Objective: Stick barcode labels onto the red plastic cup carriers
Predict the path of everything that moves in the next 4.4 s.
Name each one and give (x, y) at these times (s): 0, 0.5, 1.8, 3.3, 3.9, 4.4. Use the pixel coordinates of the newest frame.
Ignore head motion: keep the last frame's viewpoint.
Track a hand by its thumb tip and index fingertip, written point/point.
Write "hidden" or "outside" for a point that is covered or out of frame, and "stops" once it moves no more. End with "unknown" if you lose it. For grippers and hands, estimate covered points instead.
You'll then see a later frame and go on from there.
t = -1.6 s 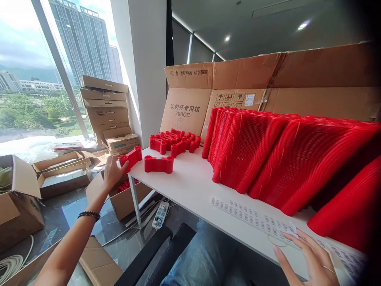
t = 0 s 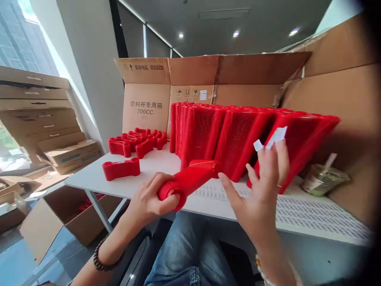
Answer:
stack of red cup carriers: (188, 181) (203, 201) (206, 206) (186, 180) (151, 155) (159, 158)
small white barcode labels: (271, 139) (248, 156) (231, 172) hidden hidden hidden
left hand: (169, 188)/(174, 185) (187, 212)/(195, 197) (175, 204)/(190, 213) (169, 184)/(160, 180) (148, 167)/(137, 161) (153, 168)/(143, 165)
right hand: (222, 173)/(267, 141) (231, 188)/(244, 151) (238, 201)/(231, 170) (216, 185)/(209, 173) (166, 172)/(167, 166) (168, 175)/(168, 170)

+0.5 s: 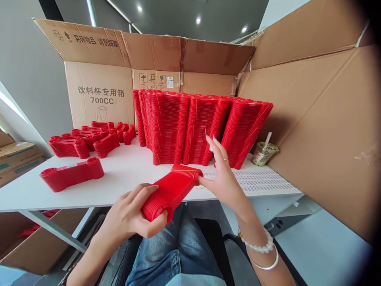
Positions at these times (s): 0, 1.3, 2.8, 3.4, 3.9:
stack of red cup carriers: (171, 191) (176, 196) (155, 174) (112, 152) (124, 155)
small white barcode labels: (210, 141) (196, 159) hidden hidden hidden
left hand: (156, 207)/(162, 190) (143, 201)/(160, 207) (135, 182)/(122, 180) (111, 167)/(93, 163) (118, 168)/(103, 166)
right hand: (198, 173)/(205, 137) (204, 183)/(196, 156) (186, 173)/(180, 163) (136, 168)/(136, 162) (139, 172)/(139, 166)

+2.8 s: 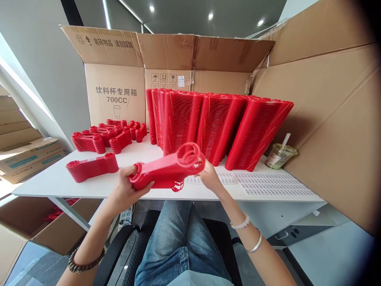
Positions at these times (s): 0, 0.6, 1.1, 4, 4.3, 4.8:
stack of red cup carriers: (167, 171) (126, 149) (137, 151) (150, 151) stops
left hand: (149, 178)/(137, 175) (125, 162)/(110, 158) (131, 163)/(118, 161) (152, 159)/(148, 154) (150, 158)/(147, 155) (146, 155)/(147, 159)
right hand: (196, 172)/(190, 162) (147, 165)/(147, 159) (150, 169)/(149, 163) (194, 199)/(187, 195) (194, 199)/(187, 195) (193, 201)/(186, 198)

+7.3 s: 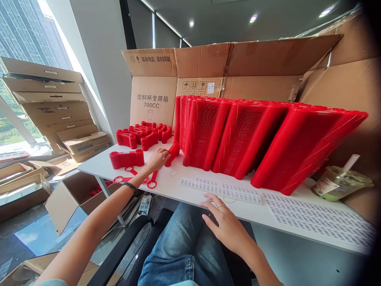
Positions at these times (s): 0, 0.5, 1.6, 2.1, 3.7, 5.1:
single red cup carrier: (154, 178) (154, 178) (154, 178) (154, 178) hidden (187, 277)
left hand: (169, 154)/(170, 157) (170, 154)/(168, 155) (182, 146)/(180, 145) (175, 145)/(172, 142) unknown
right hand: (206, 214)/(199, 207) (206, 214)/(199, 207) (211, 213)/(204, 204) (211, 213)/(204, 203) (212, 213)/(206, 204) (187, 226)/(173, 220)

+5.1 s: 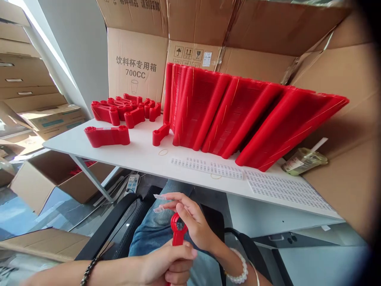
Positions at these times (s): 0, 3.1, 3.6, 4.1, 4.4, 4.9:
stack of red cup carriers: (161, 134) hidden (150, 139) stops
thin bunch of red cup carriers: hidden hidden (151, 127) (215, 190) (218, 191) (217, 188)
small white barcode labels: hidden (232, 163) (231, 163) (231, 161) (233, 158) (267, 154)
right hand: (179, 202)/(165, 197) (231, 176)/(234, 165) (230, 176)/(235, 164) (224, 173)/(236, 160) (232, 175)/(240, 158) (252, 171)/(268, 155)

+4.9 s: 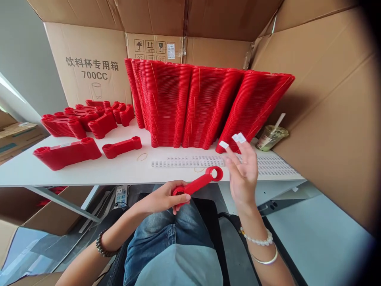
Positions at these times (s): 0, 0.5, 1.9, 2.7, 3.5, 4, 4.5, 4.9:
thin bunch of red cup carriers: (197, 184) (195, 181) (194, 182) (201, 192) (204, 199) (200, 207) (199, 216) (201, 223)
small white barcode labels: (235, 140) (209, 157) (231, 149) (243, 145) (225, 147) (214, 150) (205, 166) (199, 167)
left hand: (194, 197)/(190, 197) (195, 192)/(190, 193) (195, 193)/(191, 195) (197, 203)/(195, 199) (201, 211)/(198, 210) (193, 219)/(185, 219) (192, 224)/(192, 226) (192, 223)/(185, 230)
right hand: (225, 159)/(237, 140) (202, 176)/(212, 158) (202, 171)/(216, 154) (227, 166)/(240, 147) (213, 182)/(220, 156) (210, 174)/(210, 157) (210, 212)/(212, 187) (198, 187)/(199, 163)

